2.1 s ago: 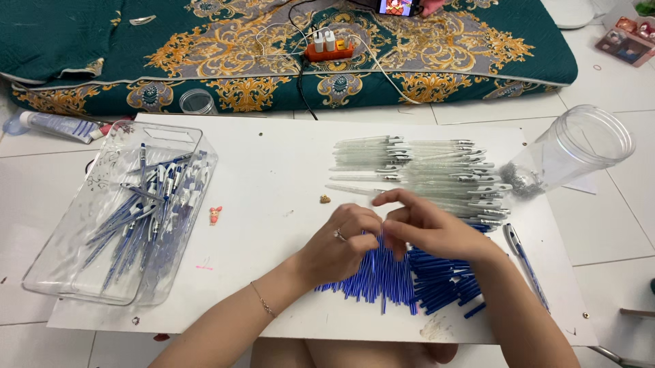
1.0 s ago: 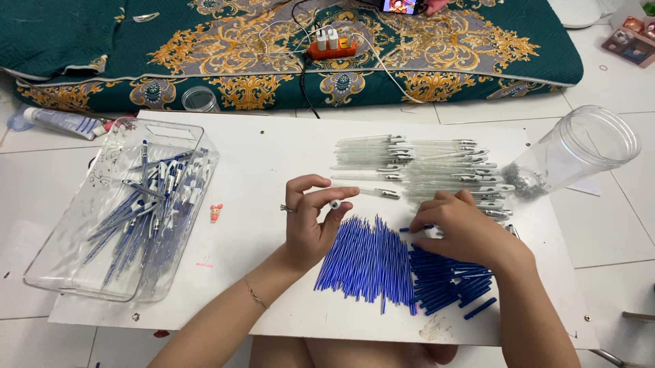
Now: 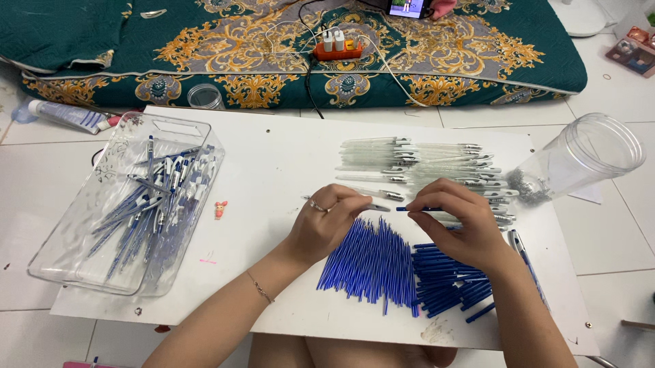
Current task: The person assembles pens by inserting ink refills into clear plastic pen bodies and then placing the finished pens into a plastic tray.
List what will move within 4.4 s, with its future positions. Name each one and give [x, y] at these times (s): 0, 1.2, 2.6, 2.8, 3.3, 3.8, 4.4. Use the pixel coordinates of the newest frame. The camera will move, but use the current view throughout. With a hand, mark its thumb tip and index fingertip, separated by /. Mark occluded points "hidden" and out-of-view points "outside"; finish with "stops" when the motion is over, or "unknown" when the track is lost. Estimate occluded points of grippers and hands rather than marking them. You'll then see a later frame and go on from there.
short dark blue pen plunger: [418, 209] [391, 218] hidden hidden hidden hidden hidden
left hand: [365, 203]/[372, 199] [368, 204]/[355, 218] [186, 175]/[170, 154] [166, 188]/[135, 166] [303, 176]/[304, 173] [370, 262]/[392, 259] [372, 263]/[385, 263]
right hand: [412, 210]/[409, 210] [392, 216]/[383, 207] [438, 233]/[436, 232] [447, 237]/[468, 242] [444, 232]/[465, 240] [437, 234]/[431, 227] [431, 242]/[429, 244]

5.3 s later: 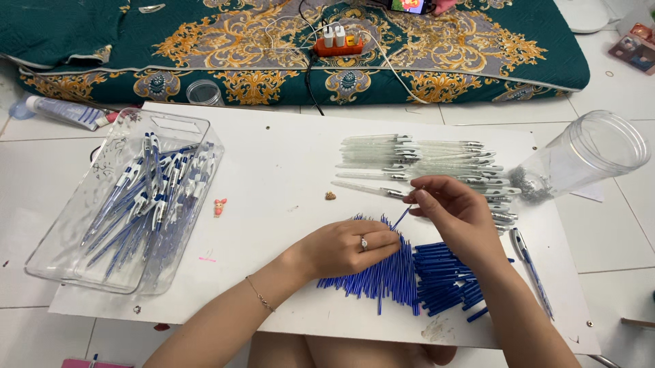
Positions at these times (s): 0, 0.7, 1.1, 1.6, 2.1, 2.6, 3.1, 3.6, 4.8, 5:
clear pen body with white clip: [369, 189] [369, 189] [369, 189] [365, 190] [467, 172] [456, 170] [451, 164] [451, 174] [386, 233] [383, 227]
thin blue ink refill: [399, 220] [395, 224] [393, 214] [394, 217] [399, 224] [404, 226] [403, 226] [391, 217] [384, 227] [380, 226]
left hand: [392, 248]/[393, 248] [390, 247]/[391, 246] [393, 268]/[393, 243] [393, 265]/[393, 244] [395, 271]/[391, 263] [400, 281]/[390, 267] [393, 299]/[393, 269] [365, 271]/[386, 254] [396, 259]/[396, 205] [382, 222]/[390, 216]
right hand: [416, 195]/[411, 184] [400, 213]/[395, 200] [438, 208]/[436, 199] [402, 206]/[401, 198] [463, 173]/[468, 170] [428, 195]/[408, 201] [422, 195]/[406, 205] [422, 192]/[407, 194] [385, 249]/[377, 248] [401, 224]/[394, 214]

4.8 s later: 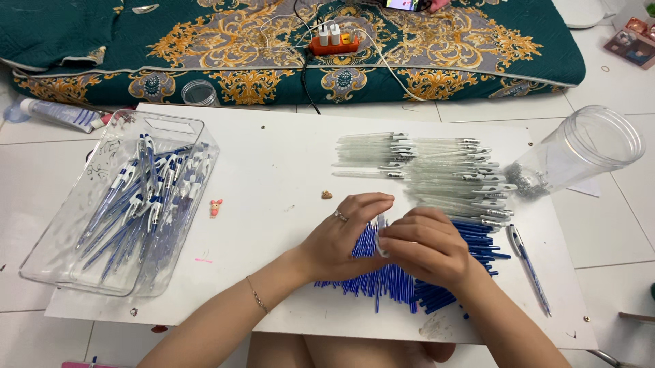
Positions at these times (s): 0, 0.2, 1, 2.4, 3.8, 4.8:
clear pen body with white clip: [382, 231] [379, 226] [371, 207] [370, 202] [365, 205] [154, 185]
thin blue ink refill: [381, 225] [376, 224] [368, 208] [369, 202] [366, 204] hidden
short dark blue pen plunger: hidden hidden [442, 228] [417, 203] [402, 208] hidden
left hand: [392, 257]/[392, 203] [379, 220]/[386, 214] [369, 210]/[376, 200] [363, 202]/[370, 195] [359, 201]/[365, 197] [151, 219]/[160, 198]
right hand: [381, 247]/[373, 247] [398, 222]/[390, 212] [422, 233]/[421, 233] [405, 207]/[402, 192] [396, 208]/[395, 200] [539, 140]/[637, 149]

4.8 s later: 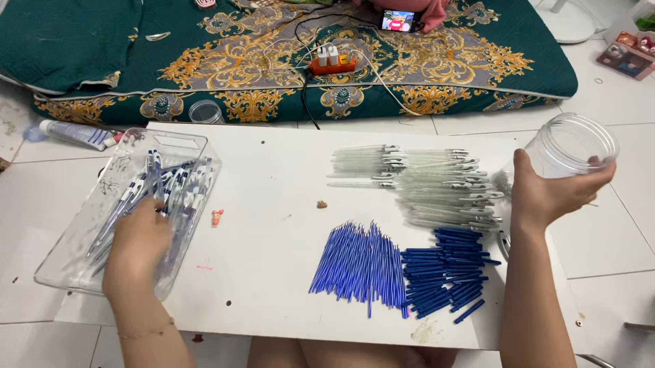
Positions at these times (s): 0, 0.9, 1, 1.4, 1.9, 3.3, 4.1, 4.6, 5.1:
clear plastic jar of springs: [555, 158] [389, 246] [389, 248] [392, 241] [395, 239] [501, 156] [556, 155] [548, 153] [548, 153]
handful of small metal springs: hidden hidden hidden hidden hidden [390, 158] [420, 232] [405, 230] [405, 230]
left hand: [154, 226]/[163, 207] [406, 235]/[405, 221] [404, 235]/[403, 222] [364, 214]/[367, 206] [316, 226]/[319, 222] [388, 158]/[394, 158] [378, 231]/[403, 233] [381, 219]/[410, 217] [367, 208]/[368, 200]
right hand: [521, 151]/[610, 158] [392, 265]/[403, 250] [386, 266]/[397, 246] [390, 263]/[404, 235] [384, 258]/[404, 229] [467, 167]/[564, 148] [523, 149]/[614, 143] [537, 148]/[612, 150] [390, 194]/[388, 193]

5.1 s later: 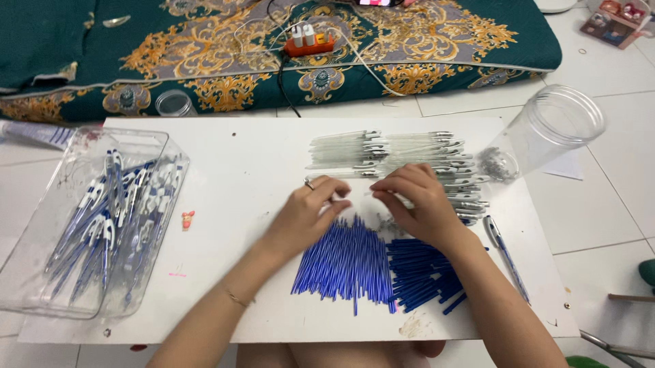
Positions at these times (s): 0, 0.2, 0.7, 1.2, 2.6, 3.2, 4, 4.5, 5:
clear pen body with white clip: [342, 175] [342, 175] [342, 175] [342, 175] [342, 175] [342, 175] [342, 175] [347, 175] [356, 183]
thin blue ink refill: hidden hidden hidden hidden hidden [361, 235] [418, 165] [440, 157] [441, 163]
left hand: [350, 205]/[351, 196] [318, 230]/[319, 214] [354, 260]/[347, 228] [363, 287]/[346, 238] [358, 274]/[371, 241] [365, 242]/[370, 233] [329, 185]/[322, 174] [327, 179]/[327, 185] [334, 184]/[332, 193]
right hand: [375, 189]/[372, 188] [381, 193]/[375, 194] [376, 203]/[371, 209] [375, 201]/[368, 209] [372, 209]/[372, 218] [366, 223]/[365, 227] [391, 186]/[393, 183] [406, 165]/[407, 161] [409, 171]/[410, 168]

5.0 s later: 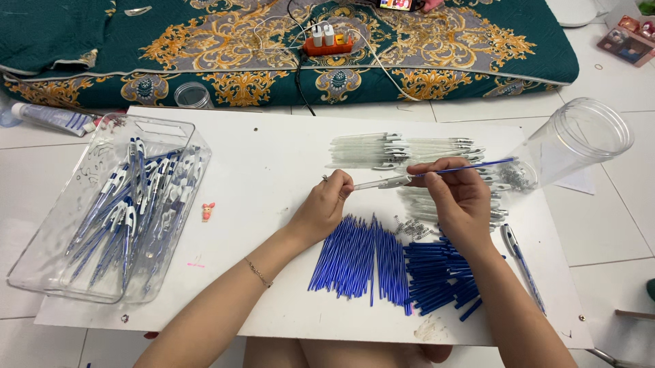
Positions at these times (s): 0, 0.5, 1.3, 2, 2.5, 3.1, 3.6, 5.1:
clear pen body with white clip: [372, 184] [369, 174] [359, 169] [362, 169] [368, 186] [368, 190] [366, 192] [349, 171]
thin blue ink refill: [463, 168] [419, 144] [357, 171] [359, 172] [366, 186] [366, 190] [365, 191] [347, 171]
short dark blue pen plunger: hidden hidden hidden [430, 260] [420, 188] [407, 193] [405, 198] [379, 173]
left hand: [351, 184]/[348, 193] [347, 183]/[359, 190] [343, 179]/[356, 184] [345, 180]/[359, 184] [353, 187]/[356, 187] [356, 188]/[355, 188] [351, 187]/[351, 189] [329, 170]/[334, 174]
right hand: [429, 174]/[430, 171] [409, 200]/[408, 173] [423, 277]/[419, 267] [424, 276]/[423, 273] [421, 191]/[417, 187] [418, 188]/[410, 190] [409, 199]/[404, 193] [401, 191]/[400, 178]

